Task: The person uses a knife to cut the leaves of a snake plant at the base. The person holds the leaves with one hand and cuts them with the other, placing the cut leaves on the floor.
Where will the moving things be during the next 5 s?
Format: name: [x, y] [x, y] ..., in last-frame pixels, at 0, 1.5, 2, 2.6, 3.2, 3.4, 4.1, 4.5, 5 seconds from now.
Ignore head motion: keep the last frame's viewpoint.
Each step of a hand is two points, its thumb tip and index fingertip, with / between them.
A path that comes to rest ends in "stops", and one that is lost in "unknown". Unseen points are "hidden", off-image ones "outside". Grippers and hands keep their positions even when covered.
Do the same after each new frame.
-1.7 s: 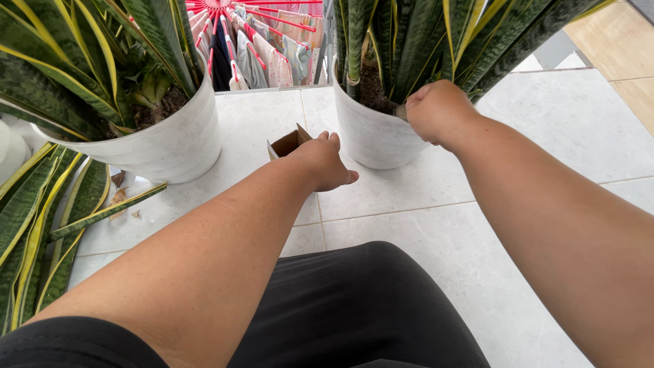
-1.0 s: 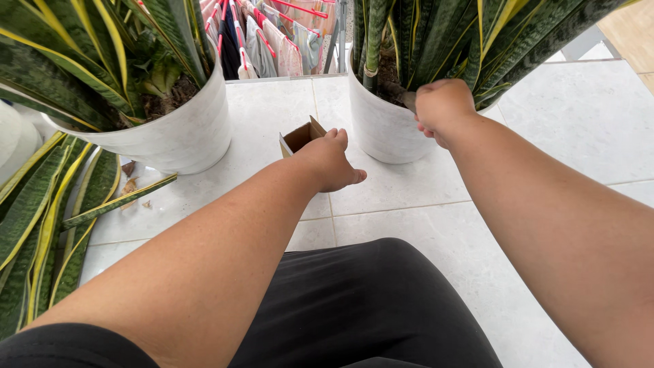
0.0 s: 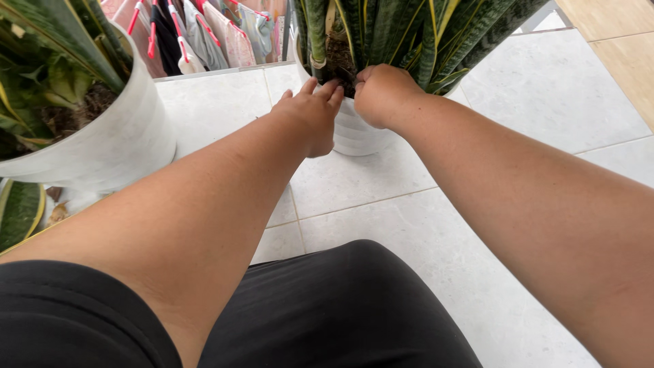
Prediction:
knife with dark wooden handle: [359, 84] [349, 81] [342, 73] [358, 82] [355, 85] [360, 89] [357, 87] [359, 88] [359, 95]
left hand: [321, 135]/[341, 83] [313, 140]/[336, 84] [315, 139]/[336, 83] [315, 139]/[338, 83] stops
right hand: [361, 88]/[362, 81] [356, 80]/[357, 69] [346, 70]/[344, 70] [369, 87]/[366, 82] [367, 84]/[364, 81] [371, 91]/[368, 86] [367, 85]/[367, 82] [368, 87]/[367, 83] [367, 91]/[368, 99]

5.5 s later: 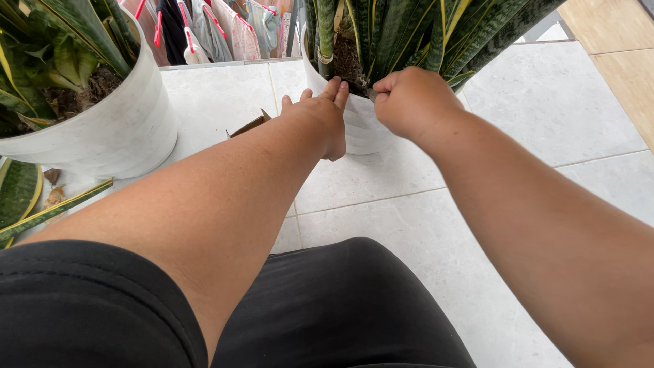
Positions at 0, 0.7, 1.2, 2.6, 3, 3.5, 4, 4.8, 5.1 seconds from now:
knife with dark wooden handle: [373, 94] [367, 82] [358, 74] [369, 75] [377, 82] [409, 98] [432, 134] [435, 140] [372, 188]
left hand: [320, 142]/[344, 80] [319, 144]/[347, 80] [319, 144]/[348, 80] [315, 147]/[349, 83] [314, 149]/[346, 86] [338, 170]/[344, 106] [334, 217]/[311, 147] [304, 239]/[276, 154] [303, 236]/[260, 164]
right hand: [378, 96]/[374, 91] [371, 93]/[377, 89] [366, 75]/[365, 70] [380, 79]/[395, 81] [383, 90]/[395, 84] [410, 107]/[421, 94] [443, 164]/[444, 136] [446, 129]/[423, 146] [387, 173]/[369, 192]

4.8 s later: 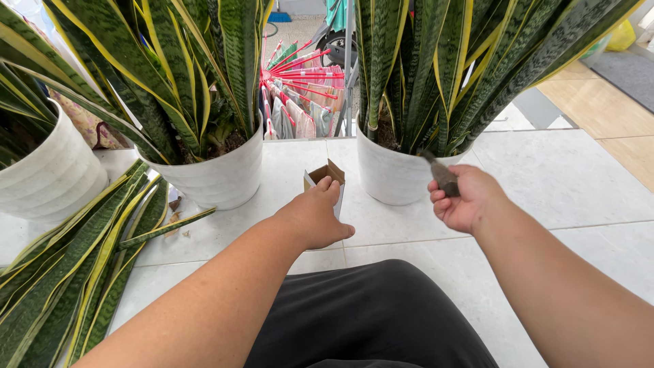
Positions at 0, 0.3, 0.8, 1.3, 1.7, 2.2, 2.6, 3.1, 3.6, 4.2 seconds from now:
knife with dark wooden handle: [438, 171] [396, 198] [259, 208] [197, 238] [216, 170] [229, 150] [232, 158] [223, 146] [223, 146] [221, 132]
left hand: [350, 233]/[333, 181] [351, 227]/[322, 187] [279, 204]/[285, 212] [220, 233]/[225, 238] [223, 182]/[232, 181] [230, 189]/[225, 193] [236, 190]/[222, 191] [263, 184]/[241, 177] [248, 172]/[217, 163] [209, 192]/[206, 177]
right hand: [450, 168]/[434, 180] [408, 195]/[396, 208] [285, 212]/[283, 231] [220, 257]/[217, 253] [238, 179]/[243, 176] [236, 142]/[246, 155] [232, 150]/[243, 163] [260, 156]/[269, 167] [266, 169]/[272, 177] [227, 152]/[232, 149]

